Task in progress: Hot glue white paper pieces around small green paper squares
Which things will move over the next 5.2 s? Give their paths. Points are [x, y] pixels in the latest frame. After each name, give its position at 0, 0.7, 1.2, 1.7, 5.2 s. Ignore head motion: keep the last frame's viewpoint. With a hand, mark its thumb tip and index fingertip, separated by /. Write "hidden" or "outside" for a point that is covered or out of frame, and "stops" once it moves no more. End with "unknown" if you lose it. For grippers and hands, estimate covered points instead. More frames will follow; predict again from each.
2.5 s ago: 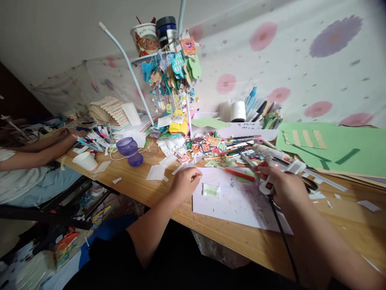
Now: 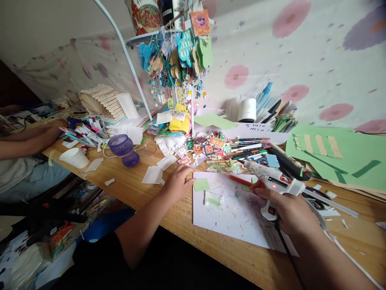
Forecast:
white hot glue gun: [274, 180] [263, 177] [262, 177] [270, 172] hidden
left hand: [191, 178]/[194, 173] [151, 171]/[146, 173] [149, 166]/[148, 166] [160, 162]/[162, 163] [113, 136]/[109, 135]

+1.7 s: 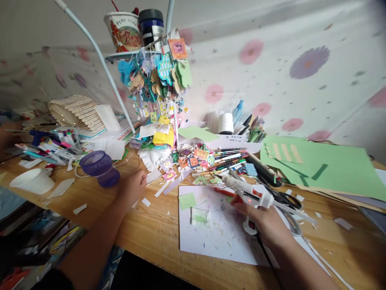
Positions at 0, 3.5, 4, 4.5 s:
white hot glue gun: [249, 193] hidden hidden [357, 251]
white tissue paper: [111, 148] [111, 148] [111, 148] [91, 116]
left hand: [143, 179]/[146, 180] [88, 153]/[83, 152] unknown

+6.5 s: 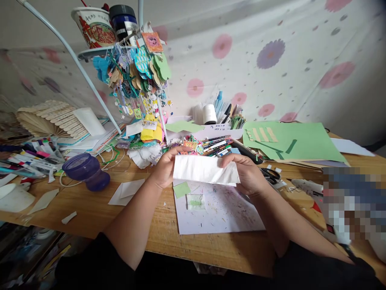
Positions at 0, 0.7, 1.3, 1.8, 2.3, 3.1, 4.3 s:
large silver scissors: [247, 181] [247, 181] [243, 178] [251, 215] [238, 215] [216, 217] [210, 219]
white tissue paper: [205, 170] [189, 163] [185, 159] [178, 153] [180, 153] [182, 156] [189, 162]
left hand: [185, 156]/[189, 151] [188, 152]/[191, 153] [179, 149]/[179, 150] [171, 145]/[172, 143] [171, 145]/[171, 145] [172, 147]/[174, 146] [182, 160]/[186, 153]

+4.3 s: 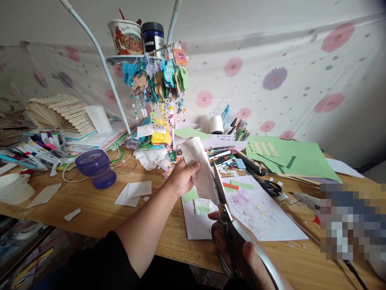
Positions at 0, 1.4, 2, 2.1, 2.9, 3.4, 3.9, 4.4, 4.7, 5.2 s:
large silver scissors: [228, 222] [234, 208] [247, 187] [246, 186] [269, 196] stops
white tissue paper: [199, 167] [209, 172] [205, 168] [205, 168] [210, 171] [228, 161] [221, 166] [207, 163] [207, 167] [210, 160]
white tissue paper strip: hidden hidden hidden hidden hidden [194, 165] [141, 187] [142, 175] stops
left hand: [202, 163]/[202, 158] [214, 174]/[215, 166] [207, 164]/[206, 159] [207, 164]/[205, 159] [210, 166]/[206, 164] [190, 164]/[187, 164] [151, 169]/[151, 161] [209, 157]/[203, 158] [210, 159]/[204, 158] [215, 169]/[211, 165]
right hand: [249, 238]/[210, 216] [243, 212]/[214, 203] [245, 189]/[249, 180] [243, 190]/[249, 181] [221, 163]/[223, 171] [228, 164]/[230, 168] [223, 167]/[224, 168] [223, 169]/[218, 159] [216, 181]/[210, 171] [219, 175]/[217, 175]

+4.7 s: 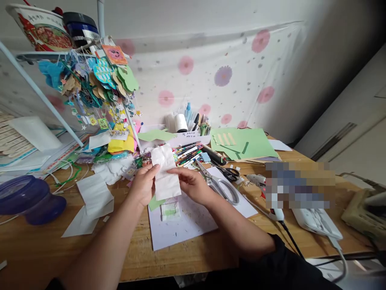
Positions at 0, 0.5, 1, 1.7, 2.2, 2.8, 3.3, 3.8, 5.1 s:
white tissue paper: [165, 172] [167, 164] [170, 167] [172, 171] [175, 170] [176, 171] [173, 170] [166, 169] [158, 166]
left hand: [165, 164]/[164, 162] [172, 173]/[171, 169] [173, 171]/[174, 167] [171, 171]/[172, 169] [173, 171]/[175, 172] [166, 168]/[176, 172] [178, 175]/[177, 170] [168, 172]/[167, 167] [161, 170]/[160, 167]
right hand: [174, 184]/[168, 175] [175, 178]/[175, 179] [179, 172]/[181, 175] [177, 175]/[181, 178] [179, 171]/[182, 176] [180, 171]/[184, 175] [177, 173]/[182, 166] [172, 178]/[174, 176] [162, 193]/[157, 189]

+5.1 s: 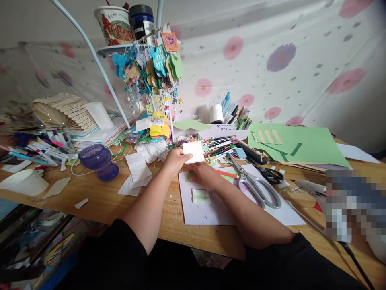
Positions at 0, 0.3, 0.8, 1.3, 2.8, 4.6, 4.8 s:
large silver scissors: [251, 181] [251, 181] [251, 181] [245, 181] [204, 191] [248, 181] [243, 183]
white tissue paper: [193, 151] [196, 148] [201, 163] [192, 151] [187, 148] [194, 150] [198, 152]
left hand: [196, 156]/[194, 154] [200, 153]/[198, 150] [201, 155]/[193, 158] [188, 144]/[185, 145] [182, 146]/[182, 150] [189, 145]/[186, 150] [193, 147]/[188, 153]
right hand: [193, 178]/[188, 173] [205, 158]/[203, 160] [213, 167]/[217, 170] [247, 184]/[251, 175] [220, 188]/[199, 191] [249, 183]/[254, 175] [240, 173]/[244, 166]

